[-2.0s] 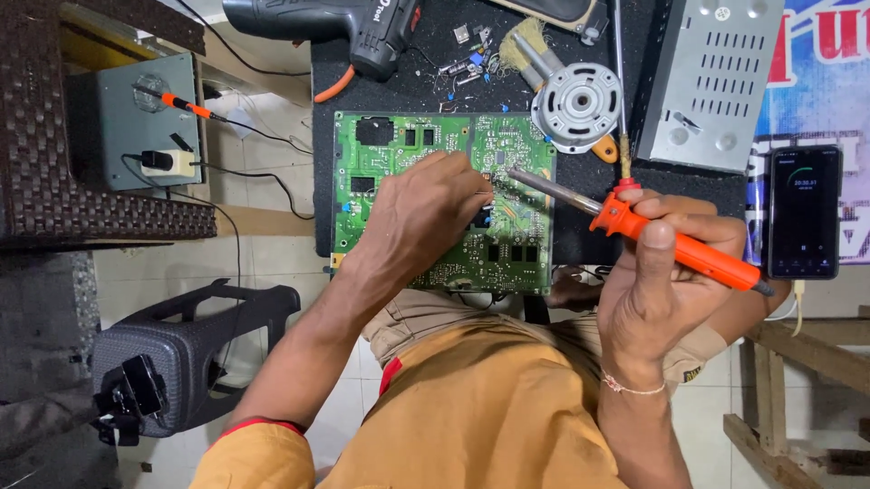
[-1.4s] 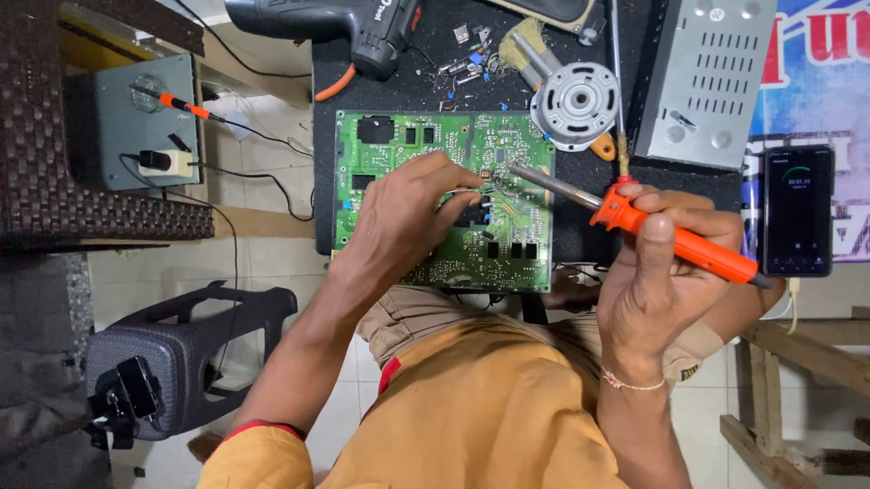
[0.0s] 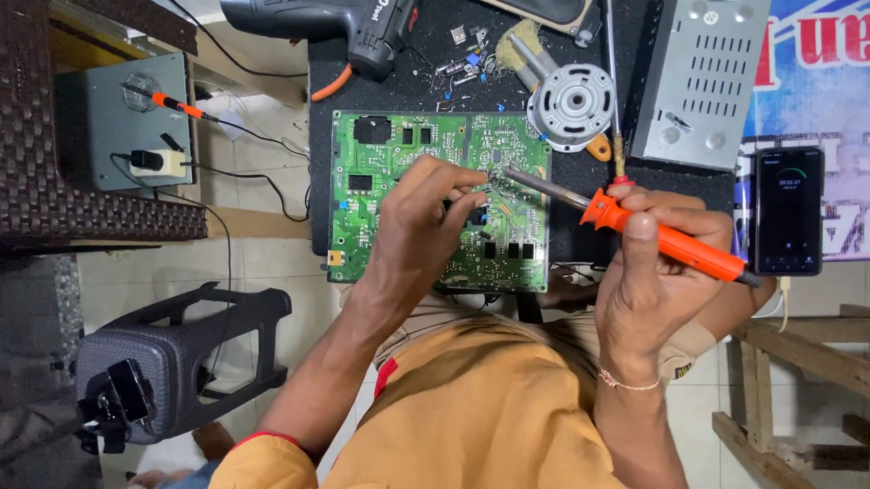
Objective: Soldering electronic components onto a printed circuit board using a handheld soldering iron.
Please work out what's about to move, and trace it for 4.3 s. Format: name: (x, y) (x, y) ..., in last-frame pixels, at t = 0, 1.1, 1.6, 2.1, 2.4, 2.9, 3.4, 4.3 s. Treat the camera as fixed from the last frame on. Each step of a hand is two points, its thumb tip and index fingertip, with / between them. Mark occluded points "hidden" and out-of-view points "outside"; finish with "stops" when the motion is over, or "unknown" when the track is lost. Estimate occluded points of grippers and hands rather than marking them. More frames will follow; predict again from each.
large orange-handled soldering iron: (618, 217) (616, 217) (613, 219) (598, 220) (593, 219) (589, 220) stops
right hand: (645, 219)/(658, 222) (642, 220)/(658, 222) (637, 215)/(651, 222) (620, 205)/(636, 216) (613, 203)/(631, 214) (607, 203)/(626, 214) (605, 203)/(621, 214) (600, 202)/(614, 212)

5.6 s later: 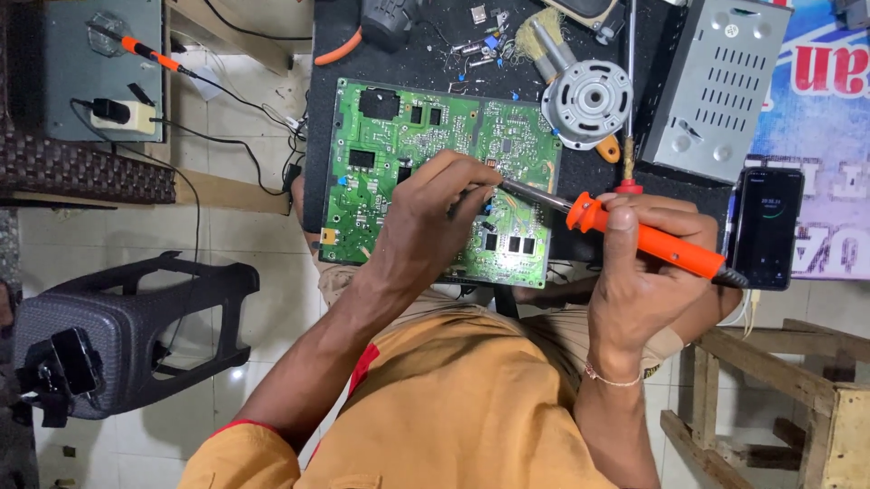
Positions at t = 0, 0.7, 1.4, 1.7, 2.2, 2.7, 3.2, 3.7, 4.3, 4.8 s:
large orange-handled soldering iron: (604, 220) (595, 221) (589, 223) stops
left hand: (489, 187)/(495, 182) (476, 189)/(484, 181) (477, 205)/(483, 196) (473, 208)/(480, 197) (472, 219)/(480, 207) (458, 208)/(472, 203) (458, 209)/(469, 197) (453, 210)/(464, 198) (450, 208)/(464, 200) (458, 204)/(468, 193)
right hand: (626, 205)/(637, 216) (615, 204)/(629, 219) (609, 210)/(626, 223) stops

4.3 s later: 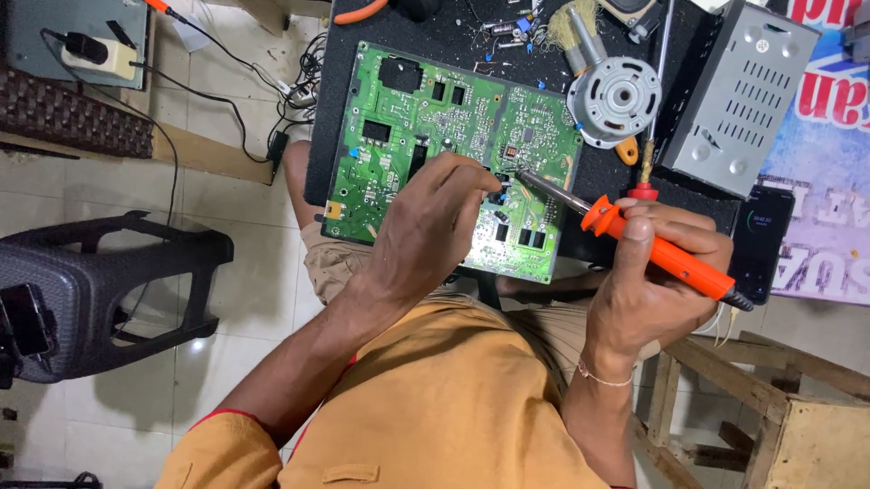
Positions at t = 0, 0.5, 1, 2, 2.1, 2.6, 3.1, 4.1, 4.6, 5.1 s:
large orange-handled soldering iron: (617, 225) (618, 226) (620, 226) (618, 226) (618, 225) (623, 227) (656, 258) (643, 235) stops
left hand: (471, 192)/(490, 185) (481, 189)/(494, 178) (494, 176)/(503, 174) (497, 175)/(512, 172) (500, 175)/(511, 173) (490, 172)/(502, 176) (533, 196)/(546, 194) (491, 189)/(516, 185) (494, 183)/(522, 181) (502, 180)/(519, 182)
right hand: (644, 215)/(656, 231) (643, 214)/(655, 230) (647, 213)/(656, 229) (644, 213)/(654, 231) (646, 212)/(655, 231) (647, 217)/(660, 231) (685, 242)/(698, 263) (658, 219)/(673, 239) (659, 220)/(672, 236) (668, 223)/(677, 237)

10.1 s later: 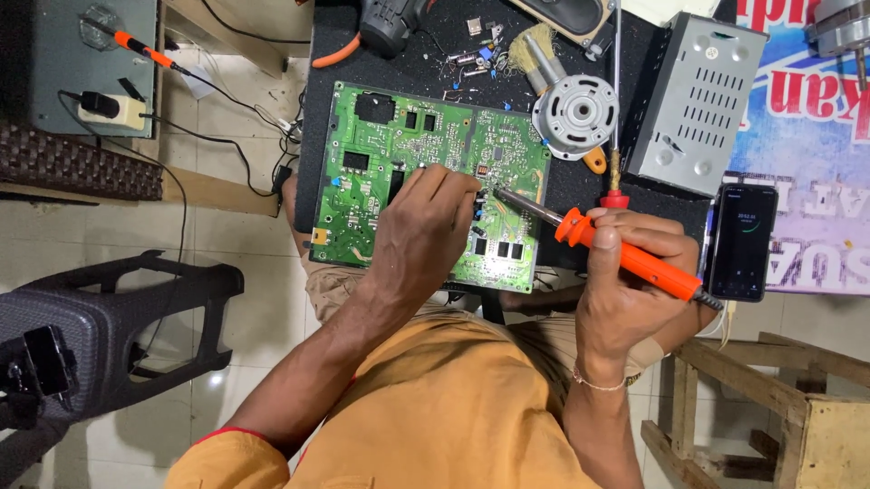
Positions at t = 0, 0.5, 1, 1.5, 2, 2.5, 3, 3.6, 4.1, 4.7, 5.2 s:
left hand: (464, 192)/(475, 192) (463, 189)/(473, 189) (473, 187)/(472, 188) (472, 189)/(482, 181) (475, 185)/(480, 189) (462, 177)/(473, 173) (466, 185)/(485, 175) stops

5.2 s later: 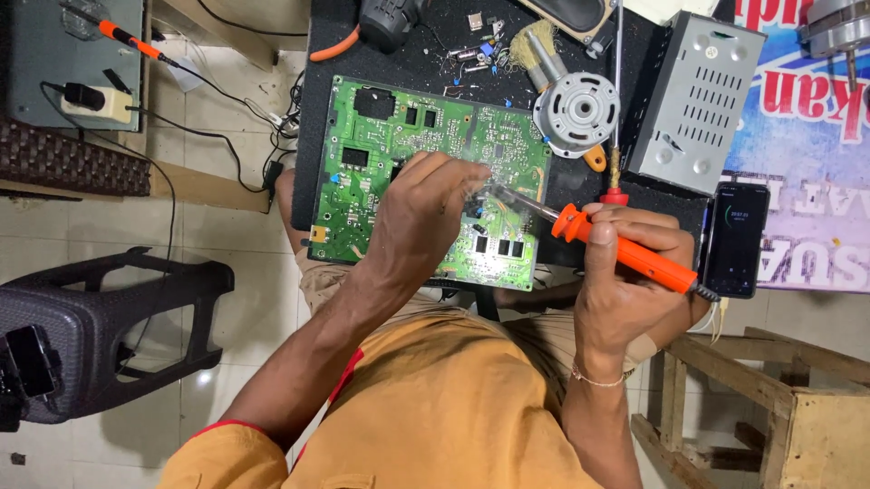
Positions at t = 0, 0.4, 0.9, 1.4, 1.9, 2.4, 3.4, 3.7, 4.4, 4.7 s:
right hand: (599, 218)/(613, 230) (598, 217)/(610, 228) (600, 219)/(611, 228) (594, 219)/(611, 228) (612, 212)/(623, 226) stops

